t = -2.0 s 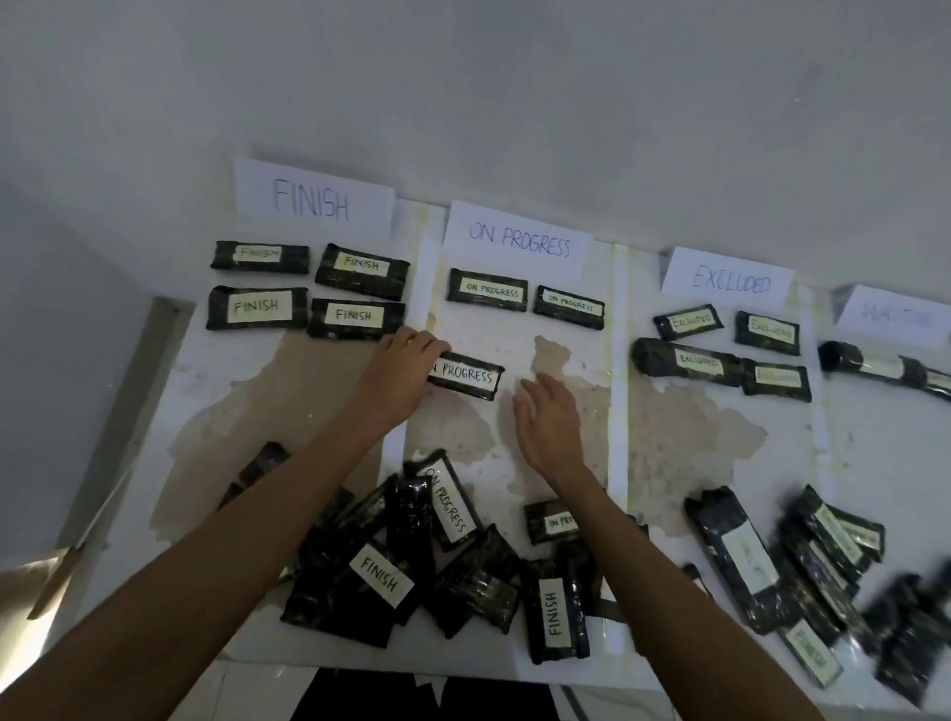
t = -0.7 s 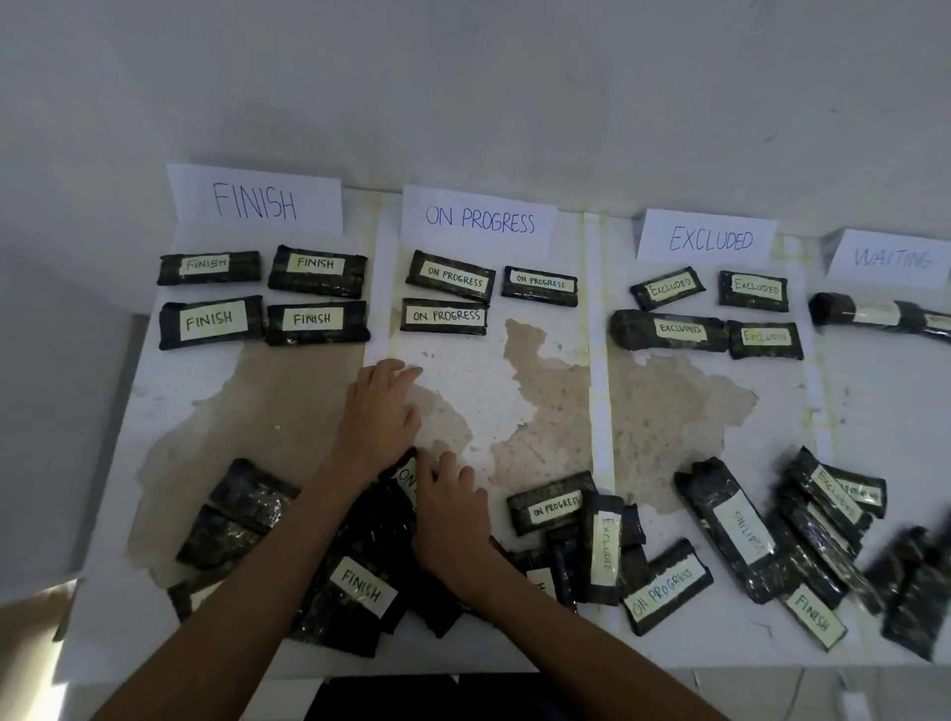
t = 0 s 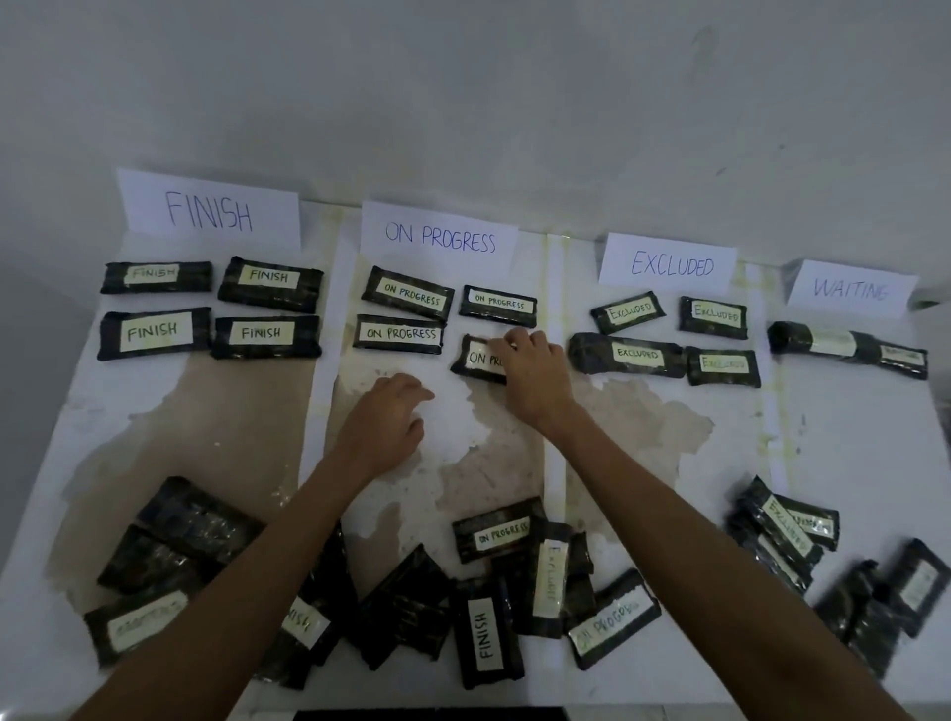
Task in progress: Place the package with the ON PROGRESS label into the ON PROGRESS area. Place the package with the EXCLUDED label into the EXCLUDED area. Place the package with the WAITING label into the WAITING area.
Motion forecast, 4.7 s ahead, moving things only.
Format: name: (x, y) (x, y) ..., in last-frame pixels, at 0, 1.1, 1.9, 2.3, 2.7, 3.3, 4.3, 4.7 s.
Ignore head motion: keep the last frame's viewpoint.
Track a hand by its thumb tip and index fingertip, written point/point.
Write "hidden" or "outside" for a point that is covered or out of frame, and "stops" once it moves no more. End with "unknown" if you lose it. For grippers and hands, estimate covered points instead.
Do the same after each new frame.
small black package labeled ON PROGRESS: (499, 531) (489, 532) (480, 390) stops
black package labeled EXCLUDED: (548, 578) (548, 578) (548, 578) (545, 573) (575, 518) (612, 405) (621, 406) (621, 406)
large black package labeled WAITING: (686, 557) (686, 557) (686, 557) (686, 557) (686, 557) (686, 557) (689, 567) (729, 556)
left hand: (416, 422)/(426, 399) (426, 491)/(425, 442) (432, 435)/(430, 388) (456, 515)/(458, 470) (502, 494)/(506, 455) (577, 445)/(574, 388) (668, 592)/(645, 532) (712, 581)/(715, 551)
right hand: (514, 377)/(498, 341) (509, 542)/(484, 515) (486, 411)/(474, 374) (518, 552)/(560, 520) (563, 541)/(583, 486) (624, 424)/(607, 395) (672, 529)/(707, 497) (765, 552)/(799, 488)

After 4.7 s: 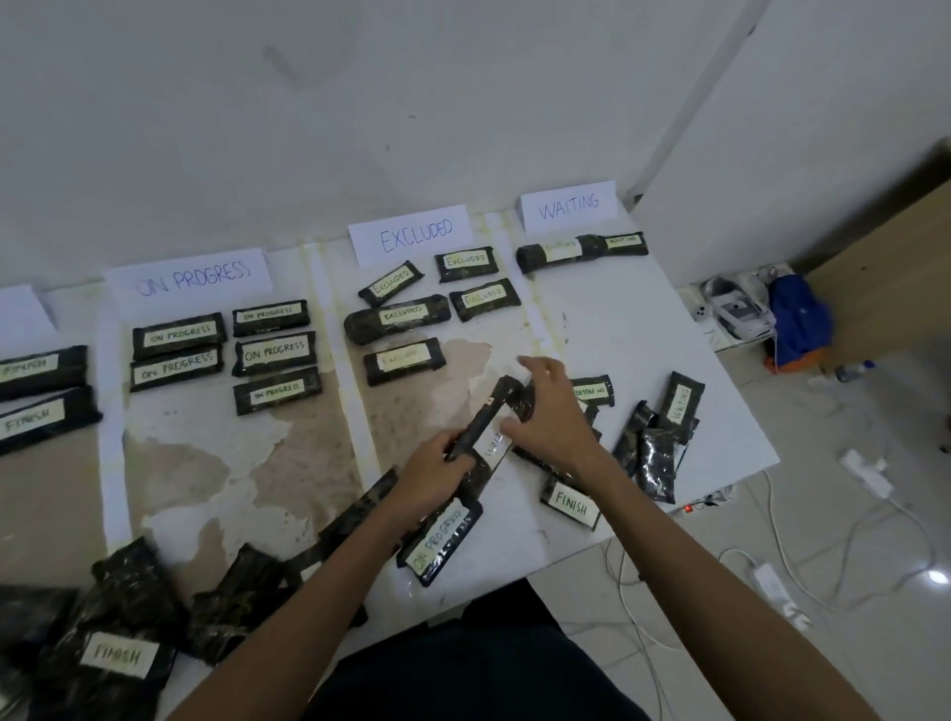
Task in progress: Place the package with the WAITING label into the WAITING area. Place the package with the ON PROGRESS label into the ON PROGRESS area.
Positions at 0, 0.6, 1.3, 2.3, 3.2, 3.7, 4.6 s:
large black package labeled WAITING: (487, 436) (608, 333) (622, 280) stops
small black package labeled ON PROGRESS: (587, 391) (587, 391) (587, 391) (585, 353) (458, 394) (307, 453) (179, 411)
left hand: (471, 458)/(475, 436) (573, 317)/(562, 309) (576, 321)/(575, 297) (555, 371)/(545, 346) (448, 422)/(439, 375) (299, 486)/(294, 445) (169, 444)/(166, 395)
right hand: (500, 419)/(517, 361) (627, 356)/(609, 311) (634, 292)/(618, 256) (585, 360)/(591, 353) (481, 380)/(484, 353) (375, 442)/(371, 411) (329, 471)/(316, 443)

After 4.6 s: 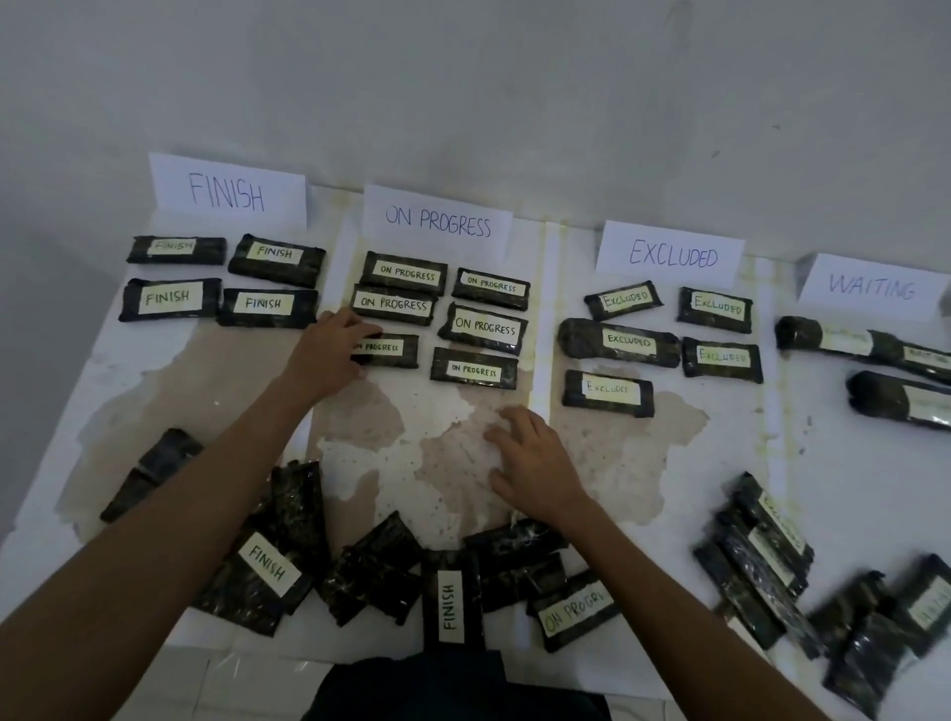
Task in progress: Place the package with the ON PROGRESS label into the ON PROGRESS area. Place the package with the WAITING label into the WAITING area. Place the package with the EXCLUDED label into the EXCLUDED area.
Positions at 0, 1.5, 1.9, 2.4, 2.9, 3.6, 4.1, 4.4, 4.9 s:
small black package labeled WAITING: (513, 541) (503, 536) (525, 521) (611, 479) (780, 443) (821, 389) stops
black package labeled EXCLUDED: (776, 520) (776, 520) (776, 520) (776, 520) (776, 520) (776, 520) (770, 518) (776, 521) (713, 417)
left hand: (361, 377)/(375, 329) (473, 519)/(466, 489) (522, 531)/(507, 469) (583, 513)/(596, 452) (752, 462)/(758, 414) (800, 403)/(809, 366) (795, 440)/(796, 416) (750, 517)/(747, 474) (662, 446)/(670, 404)
right hand: (496, 480)/(491, 441) (503, 579)/(516, 518) (522, 519)/(533, 509) (628, 482)/(644, 473) (810, 537)/(814, 517) (790, 549)/(788, 510) (774, 556)/(775, 504) (785, 555)/(779, 502) (739, 449)/(731, 405)

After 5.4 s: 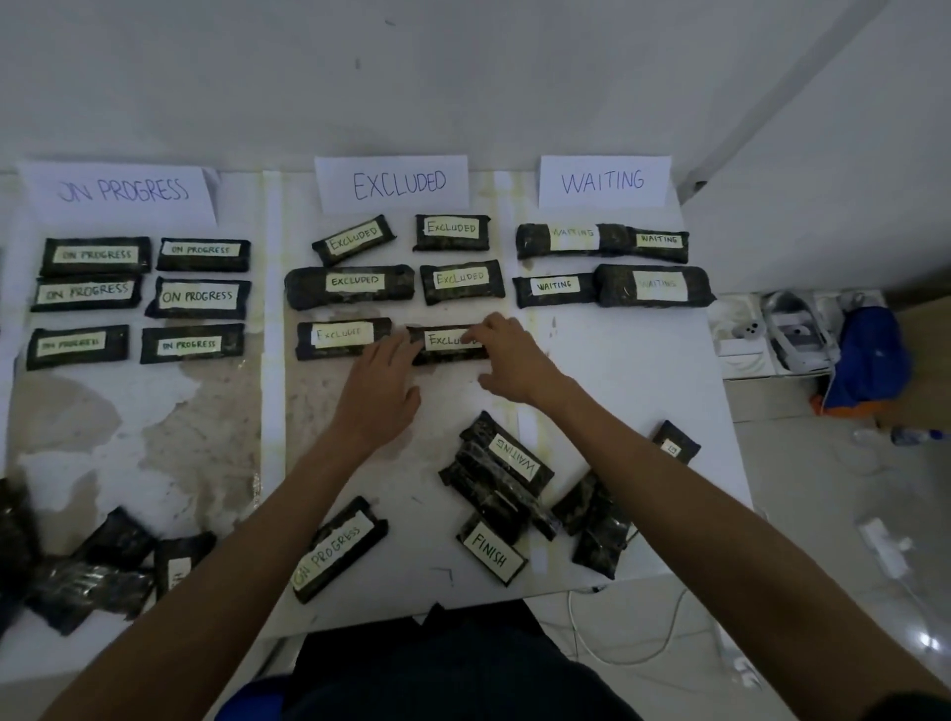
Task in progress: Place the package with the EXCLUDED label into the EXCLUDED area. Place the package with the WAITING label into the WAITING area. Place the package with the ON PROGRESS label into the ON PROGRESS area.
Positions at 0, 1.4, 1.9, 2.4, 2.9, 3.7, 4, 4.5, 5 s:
black package labeled WAITING: (508, 453) (607, 370) (678, 352) stops
black package labeled WAITING: (672, 446) (672, 446) (654, 465) (644, 458) (568, 344) stops
glossy black package labeled ON PROGRESS: (603, 543) (603, 543) (603, 543) (603, 543) (603, 543) (609, 544) (611, 545) (495, 514) (355, 463)
left hand: (408, 393)/(411, 346) (588, 391)/(586, 357) (661, 366)/(658, 337) (618, 375)/(623, 343) (514, 380)/(516, 345) (500, 487)/(513, 461) (505, 504)/(527, 482) (468, 526)/(481, 513) (348, 476)/(358, 463)
right hand: (484, 378)/(467, 337) (677, 398)/(681, 380) (674, 488)/(649, 447) (658, 481)/(647, 439) (583, 359)/(579, 320) (575, 536)/(608, 490) (607, 526)/(609, 487) (503, 494)/(517, 465) (344, 493)/(381, 436)

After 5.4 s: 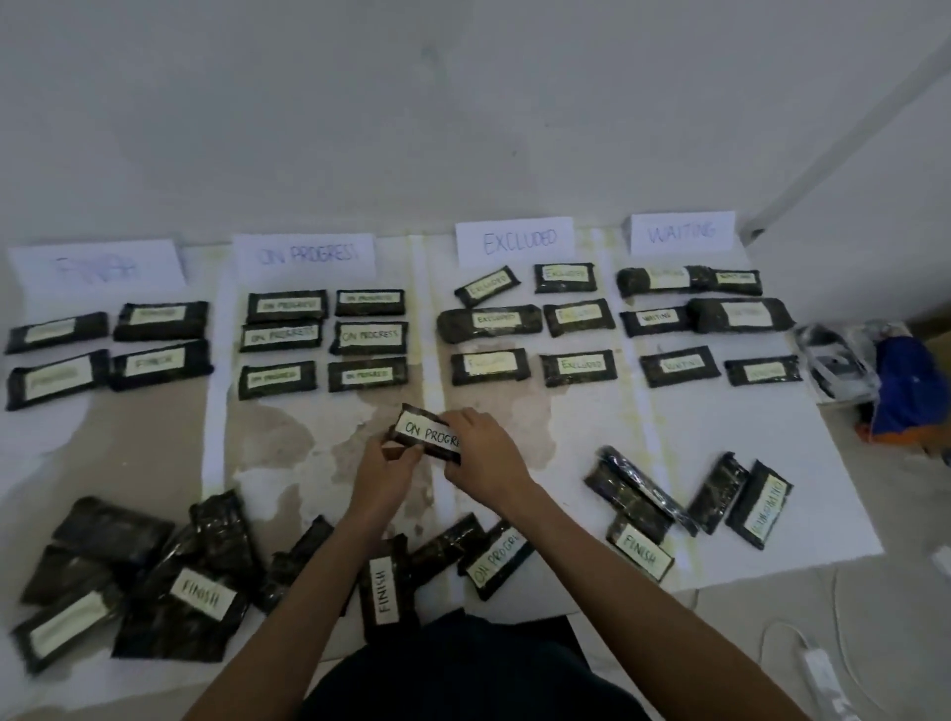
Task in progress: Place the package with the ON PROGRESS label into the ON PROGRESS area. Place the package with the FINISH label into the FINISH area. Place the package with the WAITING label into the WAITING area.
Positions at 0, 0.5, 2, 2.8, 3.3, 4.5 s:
glossy black package labeled ON PROGRESS: (431, 434) (369, 429) stops
wide black package labeled FINISH: (386, 589) (386, 589) (282, 501) (148, 421) stops
glossy black package labeled WAITING: (224, 534) (224, 534) hidden (214, 522) (204, 526) (223, 494)
left hand: (415, 443)/(399, 432) (326, 475)/(312, 445) (295, 541)/(266, 478) (128, 459)/(135, 397) (129, 456)/(137, 414) (220, 529)/(206, 505)
right hand: (450, 461)/(443, 415) (399, 432)/(376, 414) (320, 483)/(335, 469) (198, 532)/(229, 487) (188, 538)/(234, 488) (189, 487)/(245, 434)

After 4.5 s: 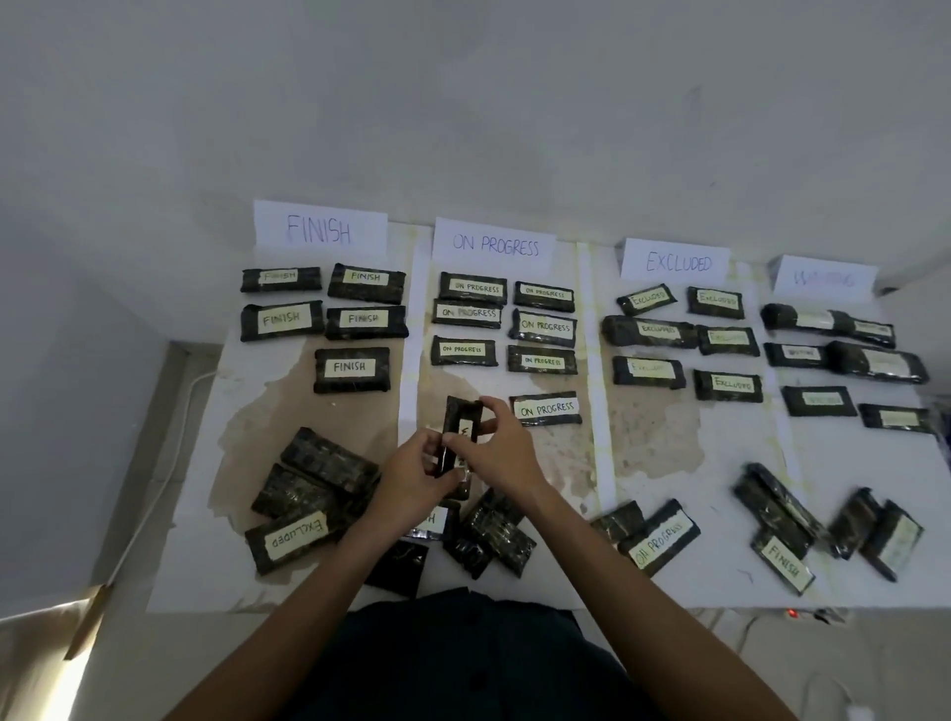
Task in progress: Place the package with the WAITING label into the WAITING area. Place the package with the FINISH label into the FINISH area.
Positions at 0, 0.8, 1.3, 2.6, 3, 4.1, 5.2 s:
glossy black package labeled WAITING: (459, 442) (755, 451) (840, 445) (834, 436) (834, 436) (834, 436) hidden
slim black package labeled FINISH: (851, 522) (851, 522) (851, 522) (877, 477) (862, 481) (619, 447) (249, 376)
left hand: (465, 470)/(453, 448) (695, 452)/(696, 419) (759, 453)/(763, 433) (880, 480)/(876, 465) (847, 481)/(866, 463) (570, 470)/(549, 431) (270, 447)/(251, 425)
right hand: (447, 429)/(478, 393) (753, 479)/(742, 427) (856, 470)/(823, 437) (904, 467)/(910, 469) (879, 503)/(880, 468) (639, 465)/(634, 428) (262, 392)/(268, 359)

